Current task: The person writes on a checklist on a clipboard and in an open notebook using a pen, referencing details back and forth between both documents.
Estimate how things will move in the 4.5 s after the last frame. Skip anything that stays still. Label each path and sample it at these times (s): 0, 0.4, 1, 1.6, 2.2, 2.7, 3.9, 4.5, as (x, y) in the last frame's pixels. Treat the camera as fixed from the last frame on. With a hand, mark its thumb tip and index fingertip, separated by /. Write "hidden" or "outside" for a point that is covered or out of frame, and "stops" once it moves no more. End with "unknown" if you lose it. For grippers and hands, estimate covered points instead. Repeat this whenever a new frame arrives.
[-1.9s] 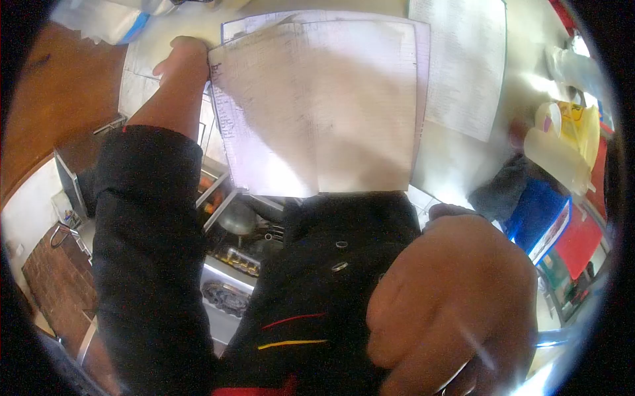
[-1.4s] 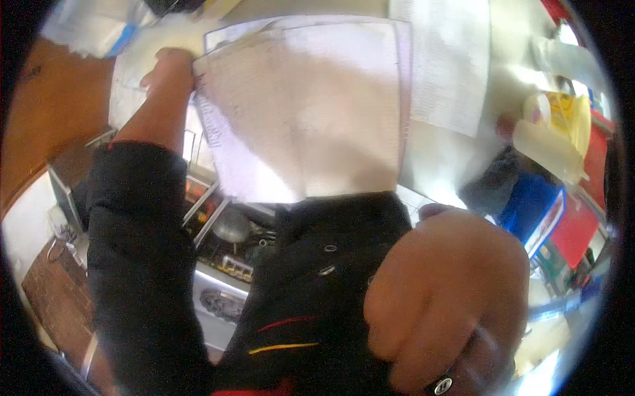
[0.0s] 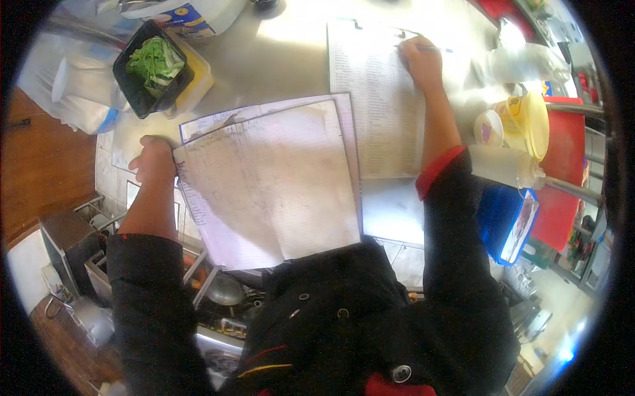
blue ballpoint pen: (427, 49) (426, 47) (434, 47) (342, 191) (327, 202) (369, 178) (455, 161) (455, 154)
right hand: (405, 44)/(404, 48) (403, 44)/(403, 47) (407, 48)/(408, 46) (317, 193)/(317, 192) (304, 203)/(312, 201) (339, 178)/(337, 176) (436, 153)/(437, 153) (435, 143)/(435, 148)

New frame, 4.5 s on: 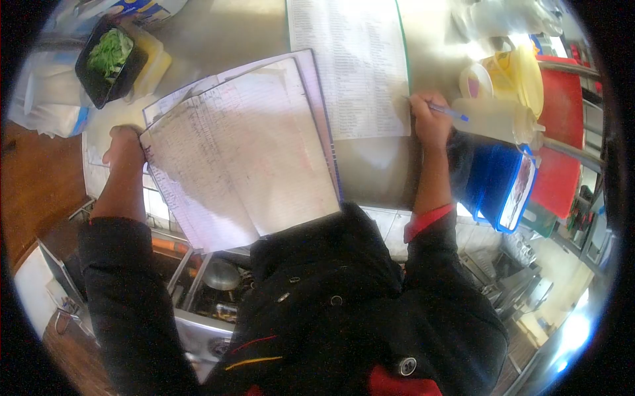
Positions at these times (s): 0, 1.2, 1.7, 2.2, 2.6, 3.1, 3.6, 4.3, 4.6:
blue ballpoint pen: (439, 108) (437, 109) (439, 110) (440, 109) (440, 109) (372, 143) (298, 177) (319, 162) (333, 156)
left hand: (124, 137)/(116, 154) (123, 135)/(114, 151) (123, 133)/(114, 150) (115, 131)/(111, 161) (114, 131)/(110, 163) (114, 134)/(109, 167) stops
right hand: (415, 97)/(415, 103) (415, 101)/(415, 105) (417, 100)/(416, 105) (418, 100)/(418, 106) (417, 97)/(417, 103) (345, 135)/(342, 128) (275, 177)/(277, 172) (294, 163)/(294, 161) (305, 159)/(302, 153)

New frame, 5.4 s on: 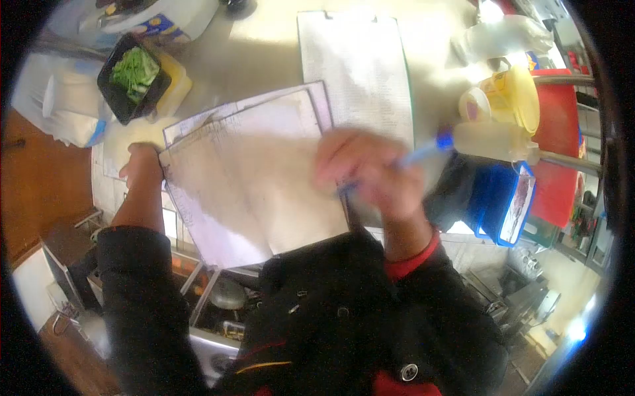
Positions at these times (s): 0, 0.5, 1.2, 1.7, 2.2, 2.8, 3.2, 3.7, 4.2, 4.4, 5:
blue ballpoint pen: (395, 165) (368, 373) (423, 81) (410, 79) (411, 80) (413, 86) (408, 87) (406, 87) (411, 87) stops
left hand: (134, 148)/(123, 179) (134, 147)/(133, 168) (131, 149)/(130, 173) (133, 149)/(131, 172) (132, 146)/(130, 172) (132, 146)/(129, 173) (131, 146)/(128, 174) (132, 146)/(128, 174) (138, 151)/(131, 169) (130, 146)/(126, 171) (129, 148)/(122, 178)
right hand: (365, 169)/(340, 180) outside (410, 62)/(392, 67) (386, 75)/(387, 70) (385, 77)/(385, 76) (388, 80)/(388, 79) (382, 83)/(384, 84) (381, 81)/(383, 84) (384, 81)/(385, 84) stops

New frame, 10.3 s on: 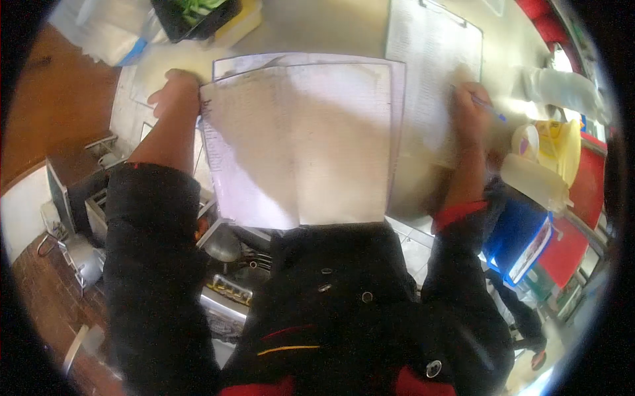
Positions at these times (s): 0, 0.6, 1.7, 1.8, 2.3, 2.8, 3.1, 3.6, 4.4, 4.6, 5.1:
left hand: (169, 77)/(152, 106) (170, 77)/(154, 104) (171, 73)/(149, 105) (172, 73)/(149, 104) (171, 74)/(149, 105) (171, 71)/(150, 103) (173, 71)/(153, 101) (176, 75)/(156, 99) (179, 65)/(162, 97) stops
right hand: (458, 88)/(457, 92) (462, 89)/(460, 94) (468, 90)/(468, 92) (467, 90)/(467, 91) (468, 86)/(468, 92) (470, 90)/(469, 92) (467, 95)/(467, 94) (472, 86)/(470, 87) (464, 90)/(463, 86) stops

